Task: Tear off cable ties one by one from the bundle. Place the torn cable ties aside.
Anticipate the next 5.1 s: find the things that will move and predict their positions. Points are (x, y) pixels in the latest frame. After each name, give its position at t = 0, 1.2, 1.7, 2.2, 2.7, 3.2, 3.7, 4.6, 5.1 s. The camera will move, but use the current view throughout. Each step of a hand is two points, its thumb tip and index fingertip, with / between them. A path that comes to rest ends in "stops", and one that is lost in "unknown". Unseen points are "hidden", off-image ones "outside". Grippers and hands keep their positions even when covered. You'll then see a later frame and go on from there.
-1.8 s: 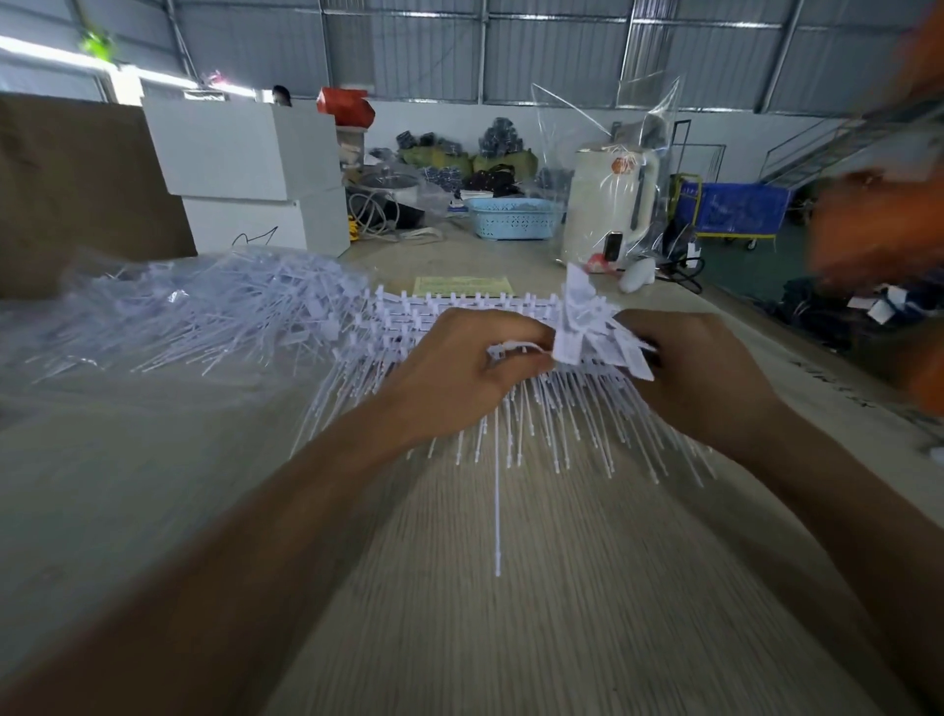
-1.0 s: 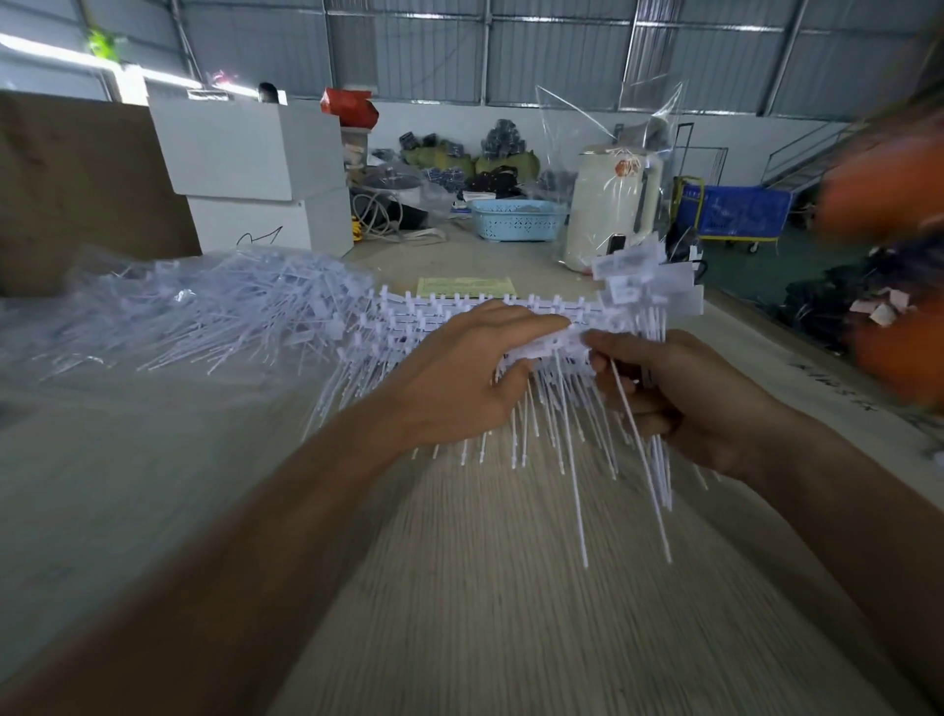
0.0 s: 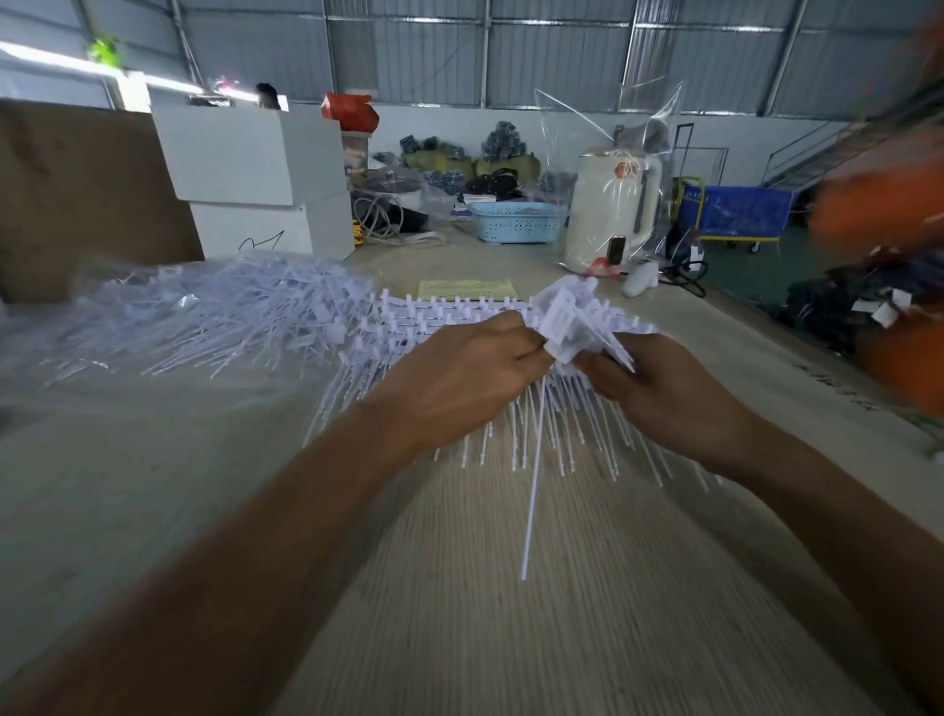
bunch of white tag cable ties: (587, 328) (623, 314) (601, 314) (704, 271) (618, 333) (705, 307) (614, 291) (70, 351) (200, 347)
short strip of white cable ties: (546, 362) (530, 341) (520, 298) hidden hidden hidden hidden hidden hidden
clear plastic bag of cable ties: (214, 320) (214, 320) (214, 320) (214, 320) (214, 320) (214, 320) (214, 320) (202, 311) (195, 322)
left hand: (505, 370)/(548, 351) (524, 344)/(534, 313) (536, 305)/(511, 206) (515, 343)/(516, 301) (499, 360)/(516, 351) (643, 395)/(644, 429) (604, 332)/(620, 357) (68, 377)/(68, 409) (170, 365)/(177, 391)
right hand: (578, 347)/(609, 393) (597, 313)/(591, 354) (542, 323)/(548, 361) (616, 269)/(584, 298) (548, 318)/(514, 390) (659, 263)/(612, 316) (571, 258)/(525, 318) (212, 356)/(219, 292) (192, 215)/(232, 259)

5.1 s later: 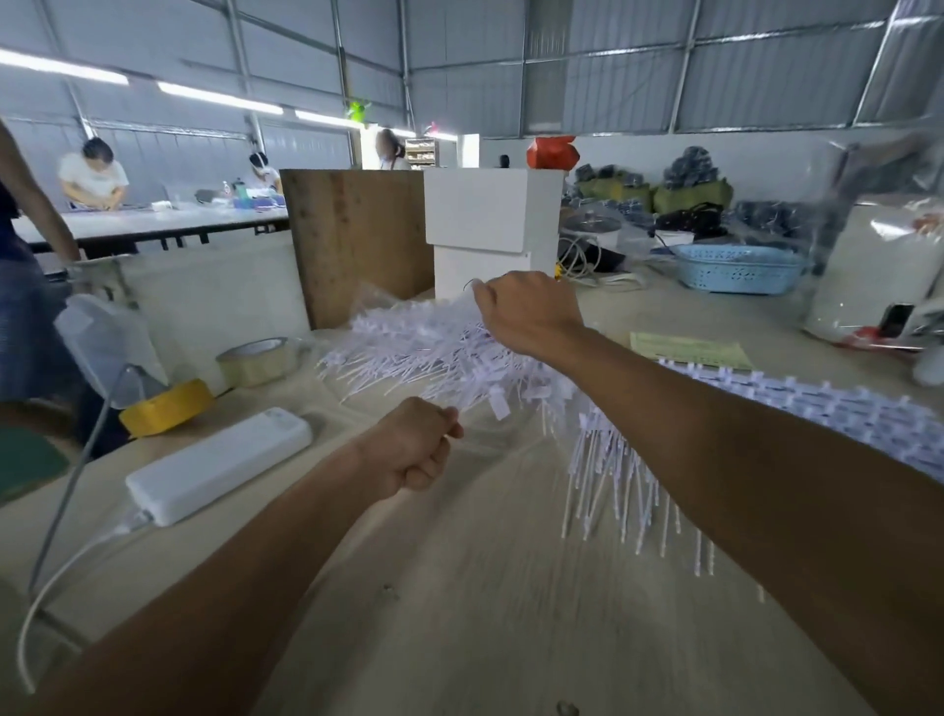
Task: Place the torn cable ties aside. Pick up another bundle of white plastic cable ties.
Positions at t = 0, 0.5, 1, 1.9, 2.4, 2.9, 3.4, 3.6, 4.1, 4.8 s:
bunch of white tag cable ties: (472, 396) (468, 316) hidden hidden hidden hidden hidden hidden hidden hidden
clear plastic bag of cable ties: (450, 362) (448, 340) (453, 341) (447, 352) stops
long strip of white cable ties: hidden hidden hidden hidden hidden (758, 379) (739, 371) (770, 353) (820, 344) (883, 240)
left hand: (446, 408)/(451, 434) (456, 324)/(470, 330) (454, 321)/(445, 298) (625, 380)/(658, 392) (593, 393)/(593, 402) (605, 366)/(606, 377) (605, 350)/(619, 340) (636, 318)/(642, 308) (700, 336)/(694, 326) (646, 346)/(646, 332)
right hand: (485, 279)/(504, 317) (488, 239)/(504, 273) (496, 252)/(504, 276) (853, 442)/(835, 455) outside outside outside outside/(942, 389) (703, 279)/(719, 276) (784, 168)/(786, 142)

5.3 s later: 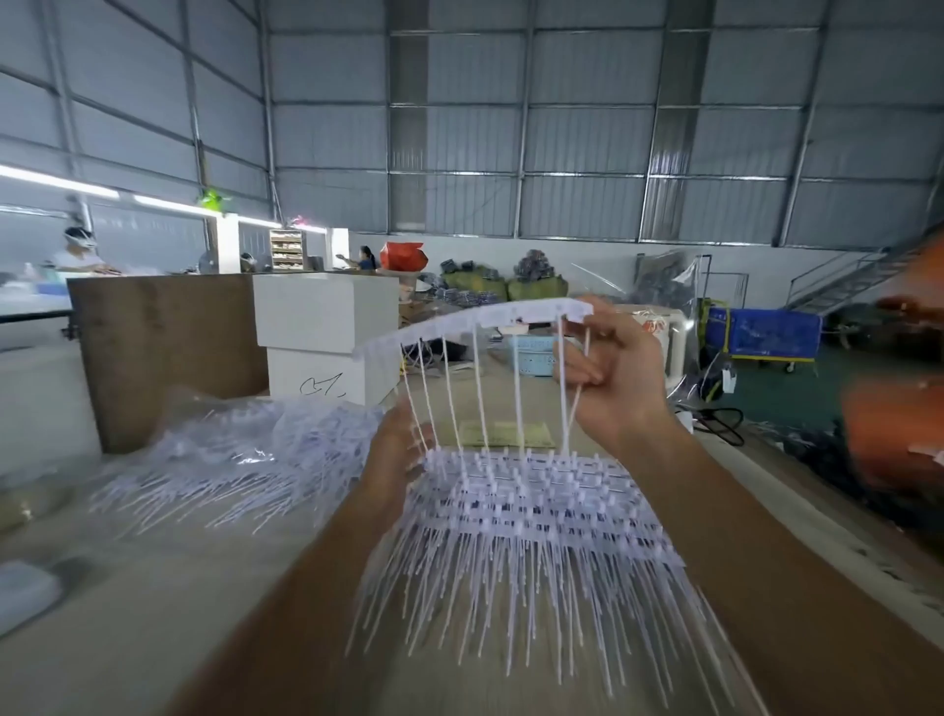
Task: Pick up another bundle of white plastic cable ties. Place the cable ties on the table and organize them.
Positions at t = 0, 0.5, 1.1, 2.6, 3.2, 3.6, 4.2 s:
long strip of white cable ties: (475, 325) (507, 454) (543, 545) (518, 554) (511, 556) (497, 564) (503, 580)
left hand: (405, 401)/(415, 404) (442, 457)/(454, 449) (408, 526)/(408, 580) (482, 516)/(476, 513) (635, 530)/(623, 525) (591, 550)/(626, 551) (624, 583)/(625, 554)
right hand: (576, 323)/(573, 310) (677, 478)/(666, 472) (678, 542)/(675, 540) (676, 533)/(664, 527) (662, 532)/(646, 536) (660, 547)/(660, 556) (655, 557)/(700, 618)

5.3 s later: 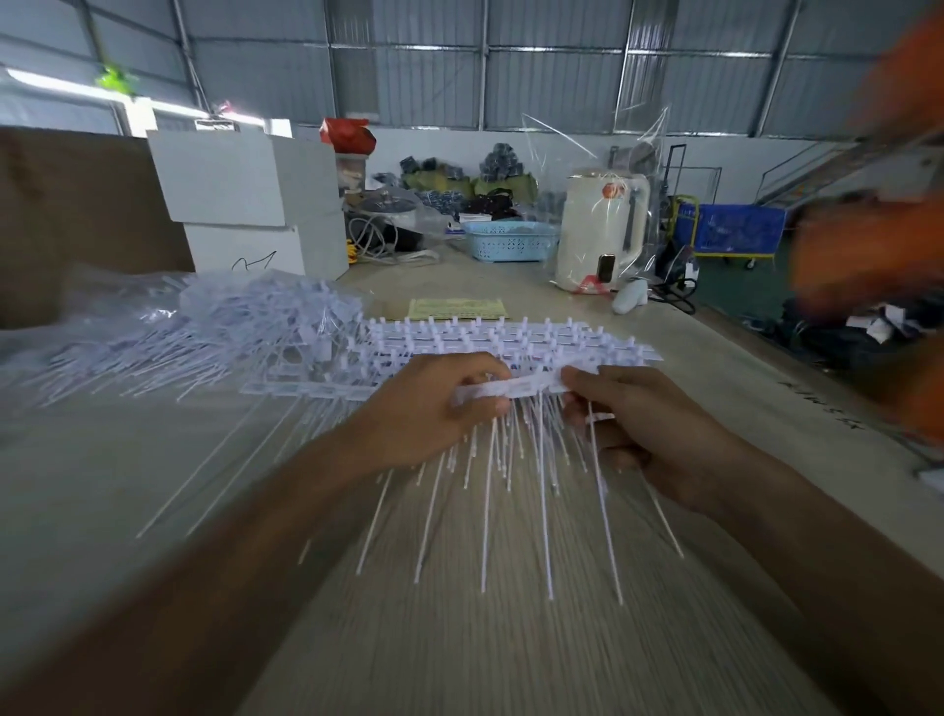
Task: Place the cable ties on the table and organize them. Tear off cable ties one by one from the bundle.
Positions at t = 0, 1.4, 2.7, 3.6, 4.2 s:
long strip of white cable ties: (420, 393) (401, 408) (393, 430) (400, 421) (376, 411)
small bunch of white tag cable ties: hidden (568, 382) (590, 340) (563, 353) (552, 344)
left hand: (508, 395)/(514, 378) (525, 398)/(527, 407) (538, 390)/(518, 403) (513, 397)/(510, 401) (517, 387)/(518, 358)
right hand: (559, 369)/(568, 400) (547, 395)/(590, 414) (584, 340)/(558, 384) (544, 382)/(575, 412) (554, 371)/(588, 413)

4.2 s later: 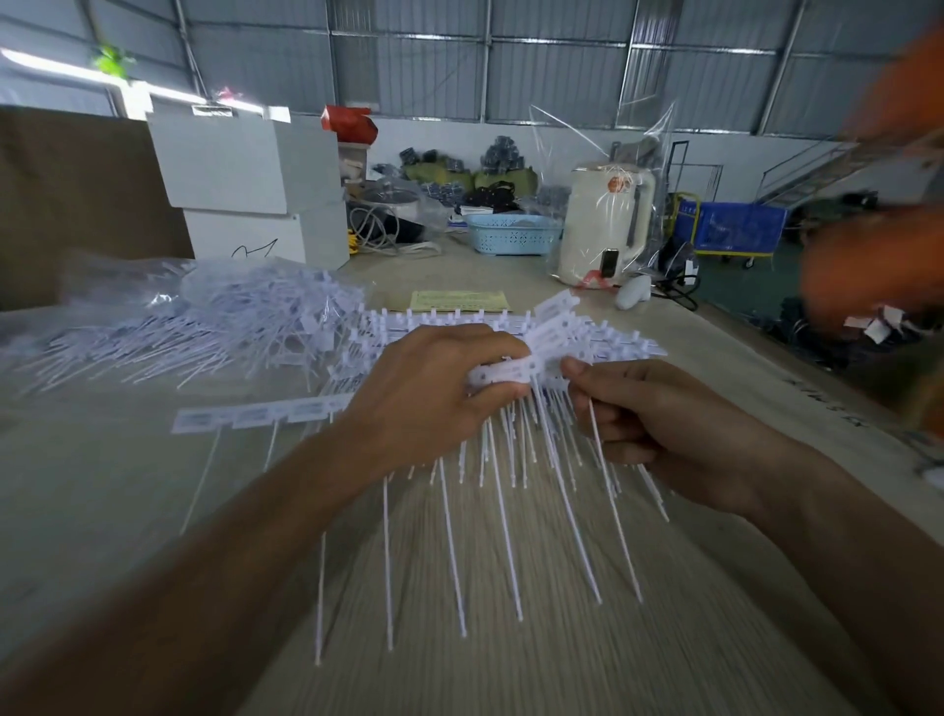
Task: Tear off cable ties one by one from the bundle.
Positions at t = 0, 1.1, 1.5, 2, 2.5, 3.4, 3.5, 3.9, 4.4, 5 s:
long strip of white cable ties: (383, 402) (433, 399) (436, 393) (428, 392) (430, 394) (430, 387) (430, 386) (429, 392) (438, 385) (443, 383)
small bunch of white tag cable ties: (563, 337) (583, 332) (581, 332) (572, 335) (569, 337) (729, 258) (719, 263) (672, 291) (601, 321) (596, 320)
left hand: (526, 379)/(526, 351) (541, 383)/(543, 349) (519, 386)/(531, 353) (516, 374)/(530, 358) (513, 367)/(530, 362) (531, 381)/(530, 359) (534, 379)/(533, 363) (544, 387)/(541, 357) (560, 401)/(530, 362) (524, 371)/(510, 381)
right hand: (565, 364)/(598, 407) (560, 361)/(577, 396) (554, 364)/(568, 407) (552, 376)/(544, 388) (572, 367)/(588, 388) (680, 267)/(617, 311) (651, 275)/(605, 310) (621, 306)/(565, 337) (541, 363)/(594, 406) (564, 363)/(589, 416)

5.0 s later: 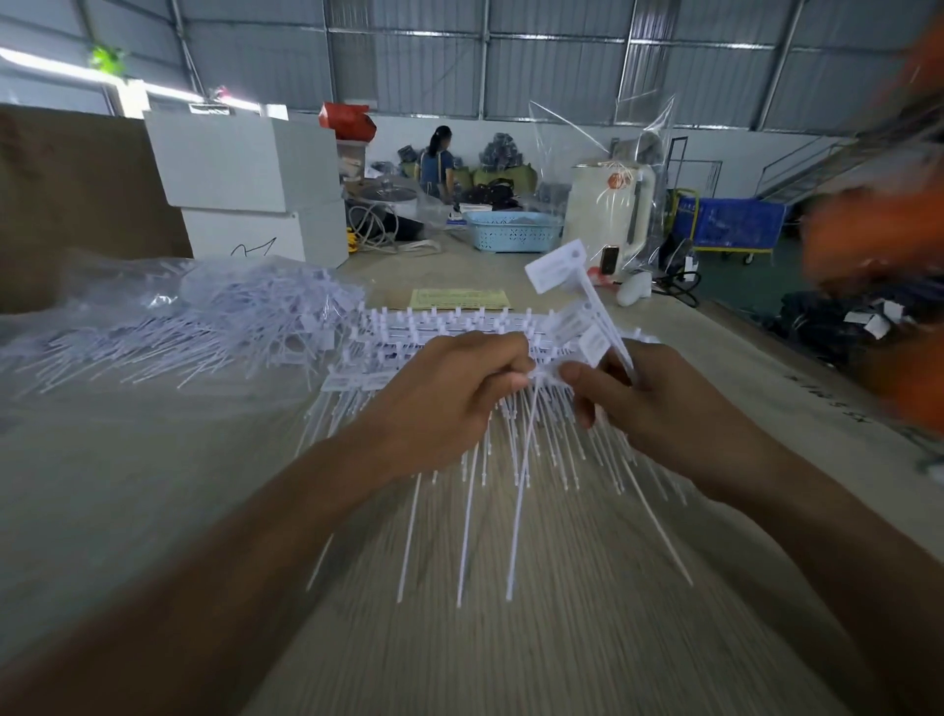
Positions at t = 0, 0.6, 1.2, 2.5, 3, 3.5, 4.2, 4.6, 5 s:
long strip of white cable ties: (443, 381) (445, 376) (439, 382) (470, 377) (467, 383) (454, 379) (452, 389) (487, 415) (507, 403)
small bunch of white tag cable ties: (596, 317) (609, 317) (583, 341) (602, 327) (591, 328) (571, 342) (585, 323) (583, 336) (611, 325)
left hand: (524, 369)/(510, 379) (524, 367)/(518, 363) (515, 368)/(518, 389) (517, 377)/(530, 357) (515, 371)/(522, 372) (512, 374)/(523, 365) (518, 402)/(526, 369) (546, 410)/(547, 393) (533, 418)/(548, 372)
right hand: (564, 361)/(589, 414) (572, 357)/(602, 407) (619, 366)/(618, 402) (553, 362)/(549, 406) (554, 369)/(570, 422) (550, 375)/(560, 420) (577, 342)/(573, 405) (533, 385)/(586, 423) (567, 364)/(576, 401)

